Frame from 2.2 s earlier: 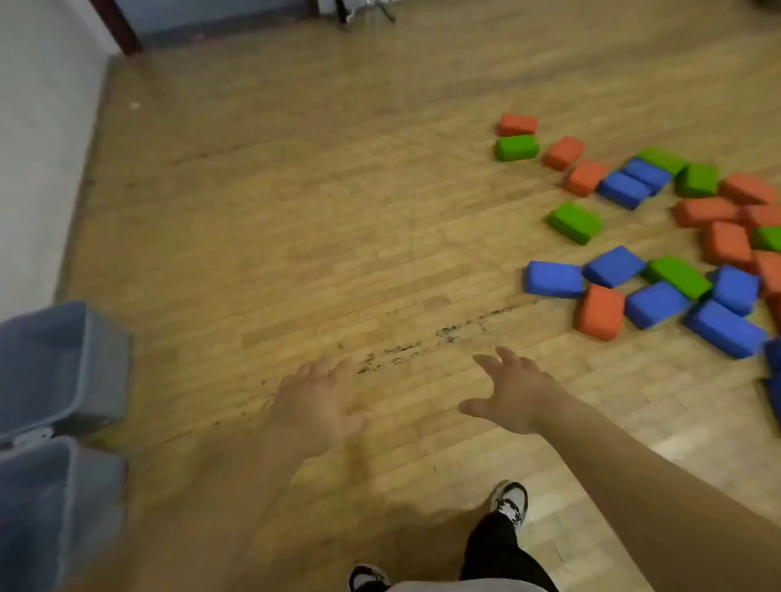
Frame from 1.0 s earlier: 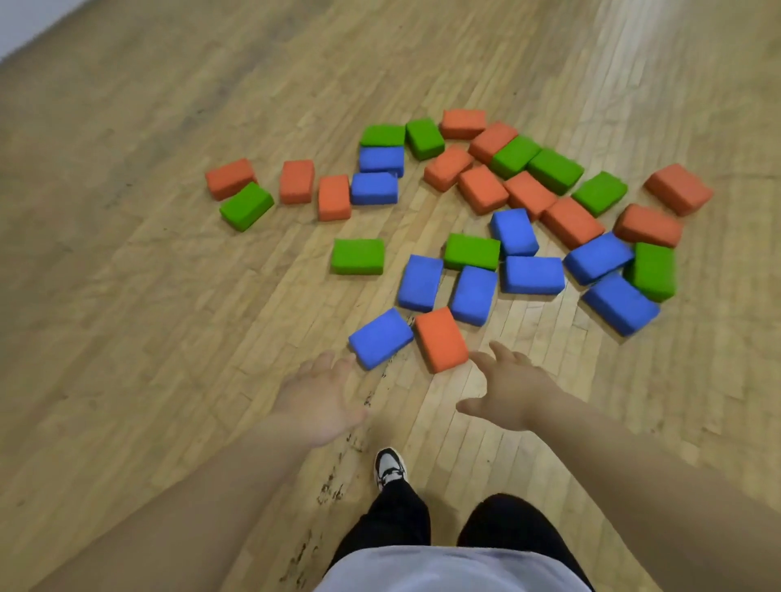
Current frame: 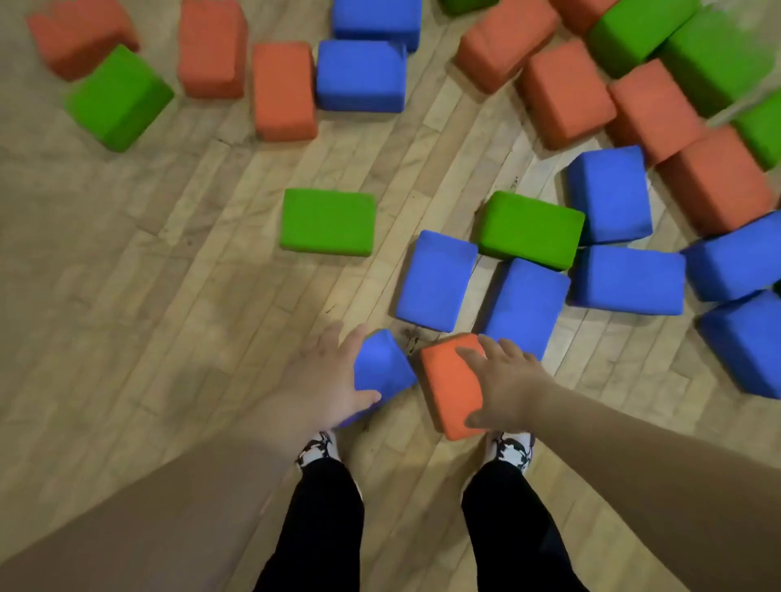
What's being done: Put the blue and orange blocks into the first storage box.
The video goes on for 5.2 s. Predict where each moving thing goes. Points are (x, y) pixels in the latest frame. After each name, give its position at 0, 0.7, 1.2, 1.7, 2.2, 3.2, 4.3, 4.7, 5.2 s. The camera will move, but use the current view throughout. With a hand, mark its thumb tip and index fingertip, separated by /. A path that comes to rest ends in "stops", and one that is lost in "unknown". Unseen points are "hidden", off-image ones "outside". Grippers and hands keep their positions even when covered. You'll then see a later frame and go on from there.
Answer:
blue foam block: (376, 370) (376, 384) (372, 400) (250, 434) outside hidden hidden hidden hidden
orange foam block: (454, 385) (460, 398) (459, 407) (352, 417) outside hidden hidden hidden hidden
left hand: (378, 392)/(361, 320) (375, 390)/(367, 339) (375, 398)/(359, 355) (245, 430)/(191, 375) outside unknown
right hand: (464, 422)/(459, 343) (443, 385)/(431, 337) (445, 400)/(425, 354) (341, 422)/(346, 340) outside unknown

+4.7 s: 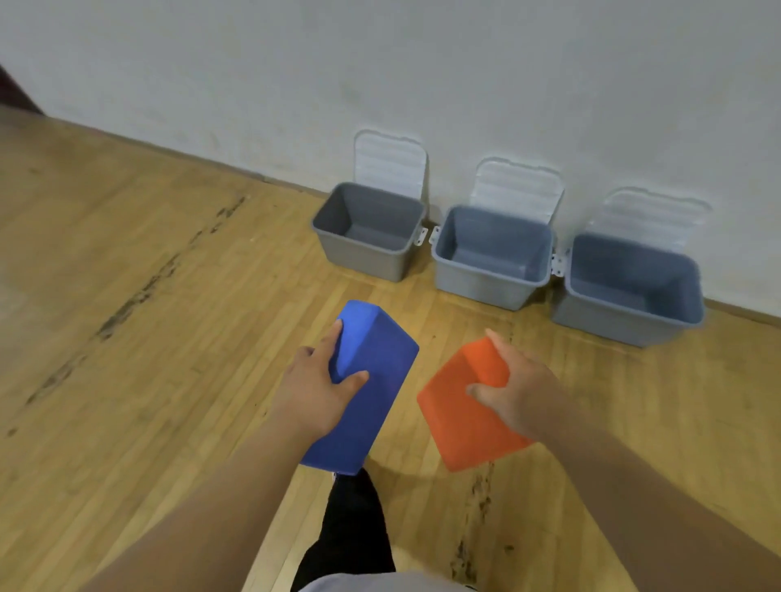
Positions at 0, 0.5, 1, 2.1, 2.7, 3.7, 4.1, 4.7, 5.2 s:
blue foam block: (364, 385) (297, 251) (311, 197) (343, 210) (343, 229) (350, 237) (365, 253) (378, 264) (374, 263)
orange foam block: (471, 406) (368, 245) (370, 162) (380, 205) (381, 223) (391, 229) (393, 239) (395, 239) (395, 230)
left hand: (363, 367)/(334, 317) (285, 213)/(271, 180) (307, 155)/(294, 134) (345, 182)/(342, 171) (345, 203)/(341, 193) (354, 210)/(348, 203) (364, 226)/(360, 220) (371, 250)/(375, 241) (366, 174)/(369, 164)
right hand: (467, 382)/(490, 325) (372, 232)/(400, 197) (372, 156)/(390, 135) (381, 204)/(393, 195) (378, 230)/(392, 216) (391, 219)/(403, 216) (392, 238)/(402, 228) (392, 240)/(400, 232) (387, 180)/(404, 176)

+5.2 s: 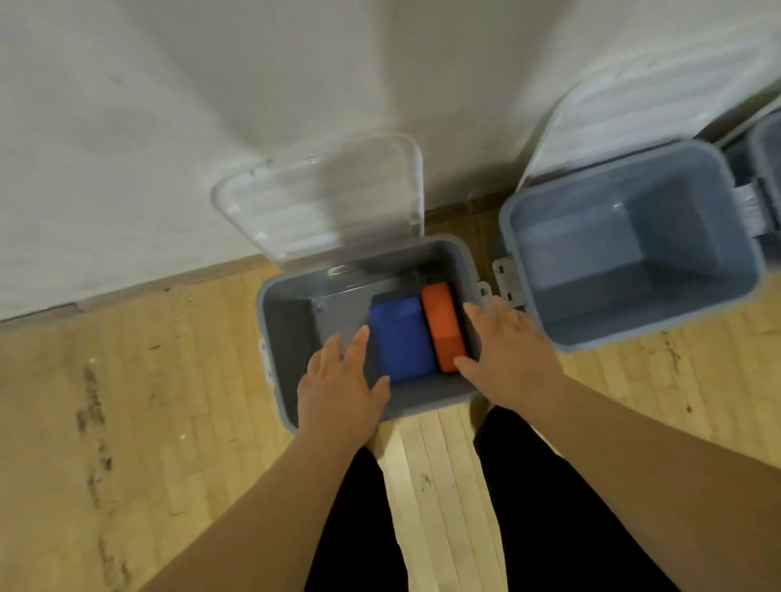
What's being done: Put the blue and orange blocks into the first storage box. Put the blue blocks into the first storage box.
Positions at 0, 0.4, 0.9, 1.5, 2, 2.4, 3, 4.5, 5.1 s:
left hand: (388, 372)/(361, 320) (348, 462)/(339, 346) outside outside outside unknown
right hand: (455, 356)/(471, 298) (507, 526)/(583, 448) outside outside outside unknown

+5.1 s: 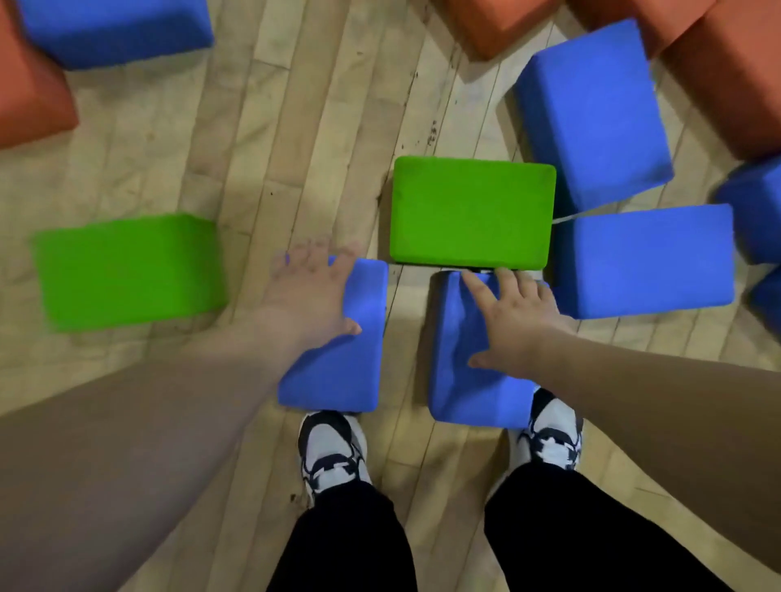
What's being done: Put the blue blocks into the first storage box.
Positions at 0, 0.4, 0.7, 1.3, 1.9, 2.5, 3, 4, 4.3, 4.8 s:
blue foam block: (338, 336) (348, 352) (341, 363) (557, 479) hidden hidden hidden hidden hidden hidden
blue foam block: (482, 352) (469, 388) (457, 433) outside hidden hidden hidden hidden hidden hidden
left hand: (362, 327)/(352, 240) (359, 349)/(365, 265) (344, 355)/(352, 285) outside/(676, 353) unknown
right hand: (464, 361)/(469, 266) (460, 388)/(455, 297) (458, 422)/(449, 339) outside unknown

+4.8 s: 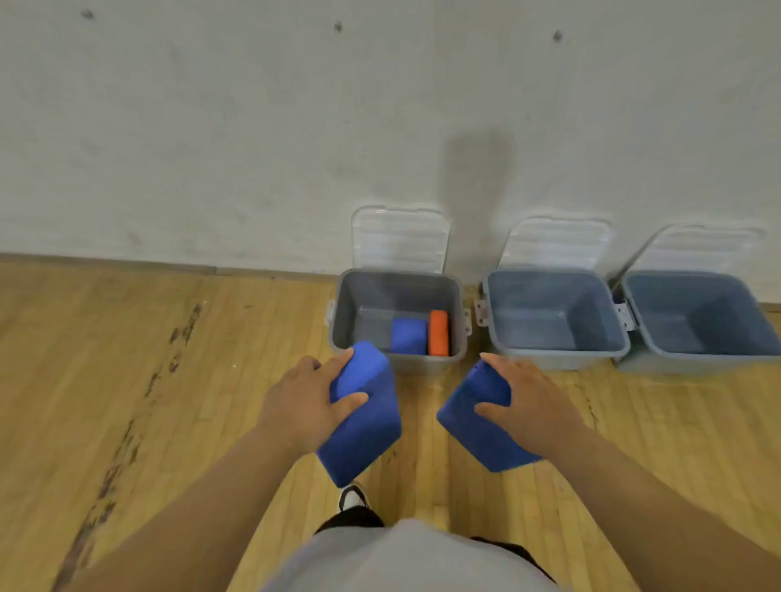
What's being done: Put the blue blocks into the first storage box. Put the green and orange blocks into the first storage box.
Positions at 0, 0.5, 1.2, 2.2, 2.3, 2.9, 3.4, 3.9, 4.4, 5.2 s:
blue foam block: (362, 413) (333, 275) (335, 286) (395, 313) (403, 316) (411, 325) (413, 319) (413, 319) (413, 319) hidden
blue foam block: (488, 417) (418, 278) (376, 305) (371, 291) (371, 291) (371, 291) (371, 291) hidden hidden hidden
left hand: (363, 387)/(347, 343) (336, 262)/(327, 239) (334, 273)/(333, 267) (390, 307)/(381, 285) (394, 312)/(388, 290) (403, 331)/(400, 308) (391, 285)/(397, 266) (365, 257)/(398, 239) (415, 438)/(475, 430) outside
right hand: (477, 403)/(485, 353) (423, 274)/(432, 246) (373, 298)/(374, 289) (403, 309)/(417, 300) (412, 313)/(426, 302) (420, 329)/(428, 315) (412, 291)/(439, 288) (371, 294)/(417, 308) (376, 551)/outside outside

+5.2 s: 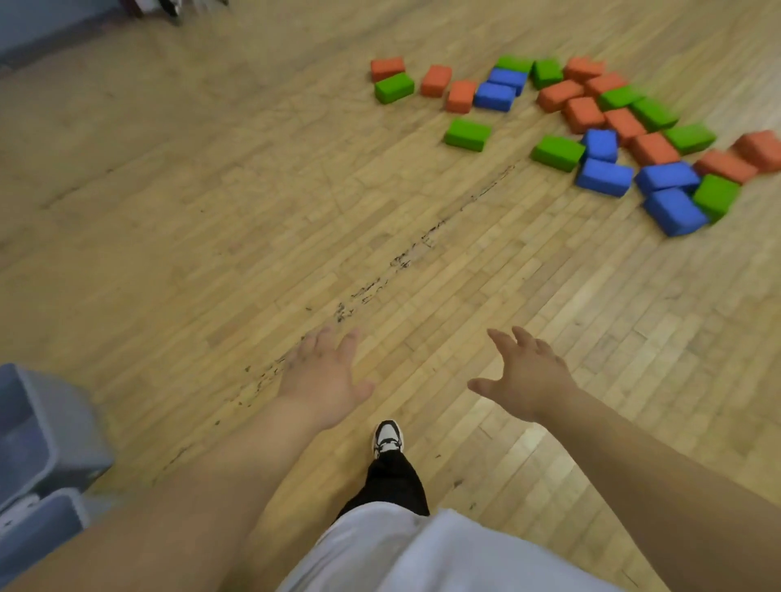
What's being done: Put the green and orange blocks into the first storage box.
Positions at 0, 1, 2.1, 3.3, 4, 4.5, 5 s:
green foam block: (393, 88) (393, 88) (393, 88) (393, 88) (393, 87) (376, 64) (375, 67)
left hand: (377, 376)/(355, 323) (422, 110)/(403, 91) outside outside (387, 79)/(372, 86) (374, 56)/(367, 53) (373, 58)/(365, 56)
right hand: (467, 378)/(494, 325) (485, 106)/(499, 85) outside outside (396, 78)/(397, 72) (389, 64)/(387, 51) (397, 69)/(392, 61)

